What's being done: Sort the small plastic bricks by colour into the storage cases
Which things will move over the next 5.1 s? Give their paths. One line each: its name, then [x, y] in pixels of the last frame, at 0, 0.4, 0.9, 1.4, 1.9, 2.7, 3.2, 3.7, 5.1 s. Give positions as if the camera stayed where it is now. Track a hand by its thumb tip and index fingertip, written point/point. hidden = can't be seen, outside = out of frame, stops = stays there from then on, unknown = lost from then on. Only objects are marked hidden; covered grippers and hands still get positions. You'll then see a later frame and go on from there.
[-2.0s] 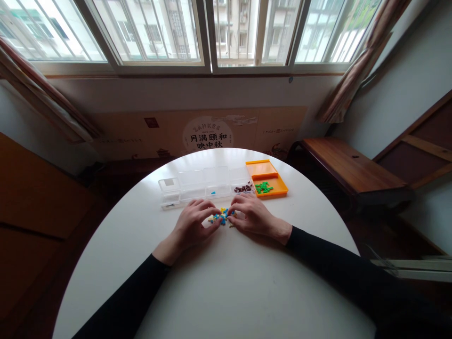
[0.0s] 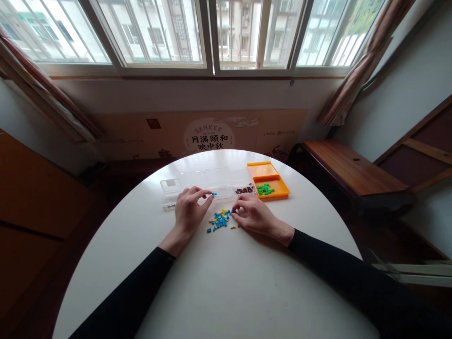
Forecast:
small blue brick: hidden hidden [226, 212] [224, 209] [211, 192] hidden hidden hidden hidden
left hand: [211, 195]/[212, 195] [212, 196]/[212, 193] [225, 215]/[225, 209] [223, 210]/[223, 208] [210, 193]/[210, 193] [225, 214]/[224, 213] [225, 214]/[227, 212] [225, 212]/[227, 213] [228, 217]/[226, 216]

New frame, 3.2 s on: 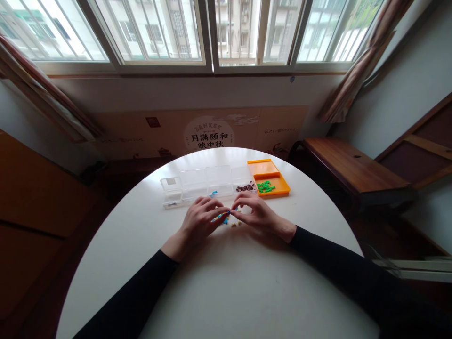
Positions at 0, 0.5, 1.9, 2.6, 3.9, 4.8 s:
left hand: [227, 213]/[229, 211] [227, 212]/[228, 212] [230, 216]/[228, 215] [227, 213]/[229, 211] [215, 198]/[215, 199] [222, 212]/[223, 212]

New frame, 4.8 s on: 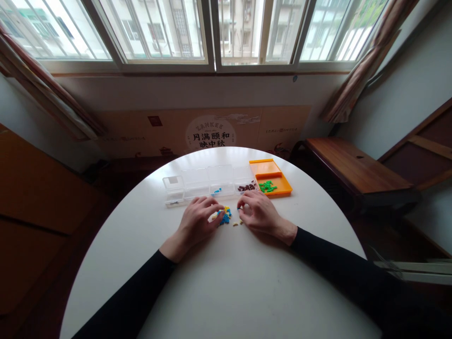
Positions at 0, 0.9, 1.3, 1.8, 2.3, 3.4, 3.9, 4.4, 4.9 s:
small blue brick: hidden [230, 212] [230, 210] [231, 211] [220, 199] hidden hidden hidden hidden
left hand: [224, 211]/[224, 211] [226, 213]/[228, 211] [229, 213]/[228, 210] [229, 212]/[229, 211] [218, 200]/[218, 201] [220, 193]/[218, 196] [226, 211]/[226, 210] [230, 211]/[229, 210] [230, 209]/[228, 209]
right hand: [241, 210]/[240, 210] [235, 213]/[234, 214] [233, 211]/[233, 211] [231, 215]/[235, 213] [248, 207]/[246, 204] [252, 202]/[250, 200] [242, 202]/[241, 205] [233, 208]/[231, 210] [232, 208]/[232, 210]

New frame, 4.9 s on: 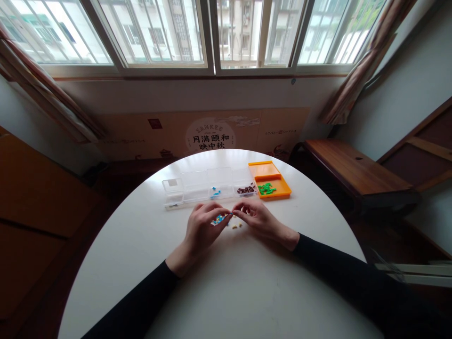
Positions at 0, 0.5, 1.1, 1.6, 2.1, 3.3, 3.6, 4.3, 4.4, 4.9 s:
small blue brick: [232, 213] [222, 199] [222, 187] hidden hidden hidden hidden hidden hidden hidden
small blue brick: hidden hidden hidden hidden hidden [227, 216] [228, 216] [225, 213] [222, 207] [222, 188]
left hand: [230, 213]/[229, 213] [222, 200]/[221, 201] [221, 187]/[221, 190] [221, 211]/[222, 214] [219, 215]/[219, 218] [225, 215]/[225, 216] [226, 216]/[225, 217] [224, 213]/[224, 213] [221, 209]/[221, 209] [221, 188]/[221, 190]
right hand: [233, 212]/[233, 214] [238, 212]/[236, 212] [245, 214]/[243, 215] [240, 218]/[239, 215] [233, 218]/[233, 219] [230, 217]/[230, 217] [230, 217]/[231, 217] [234, 214]/[234, 216] stops

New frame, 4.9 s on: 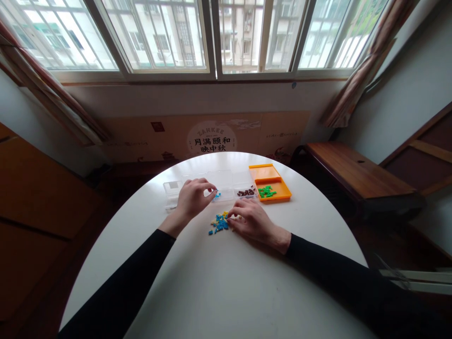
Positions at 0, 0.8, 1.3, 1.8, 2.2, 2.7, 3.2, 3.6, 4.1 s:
small blue brick: hidden [224, 218] [222, 217] [220, 216] [213, 201] [222, 188] hidden hidden hidden
left hand: [215, 190]/[215, 192] [216, 216]/[217, 216] [217, 218]/[218, 217] [218, 215]/[219, 216] [211, 202]/[212, 204] [219, 186]/[220, 189] [222, 189]/[223, 192] [221, 215]/[221, 215] [220, 215]/[221, 215]

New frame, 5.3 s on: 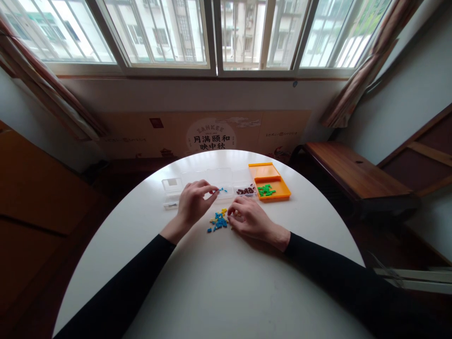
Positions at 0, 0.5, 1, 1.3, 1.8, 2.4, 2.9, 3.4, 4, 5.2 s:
small blue brick: hidden hidden hidden [215, 222] [221, 221] [217, 218] [214, 190] hidden hidden hidden
left hand: [217, 190]/[218, 192] [214, 193]/[216, 195] [213, 227]/[214, 228] [215, 227]/[214, 227] [219, 223]/[219, 225] [215, 218]/[215, 218] [214, 190]/[213, 193] [217, 186]/[216, 189] [215, 213]/[216, 216] [220, 216]/[220, 215]
right hand: [230, 217]/[230, 218] [230, 216]/[230, 218] [224, 228]/[224, 224] [225, 227]/[226, 226] [223, 224]/[224, 223] [226, 224]/[225, 223] [225, 228]/[225, 227] [227, 225]/[228, 224] [226, 223]/[226, 222] [225, 213]/[224, 215]

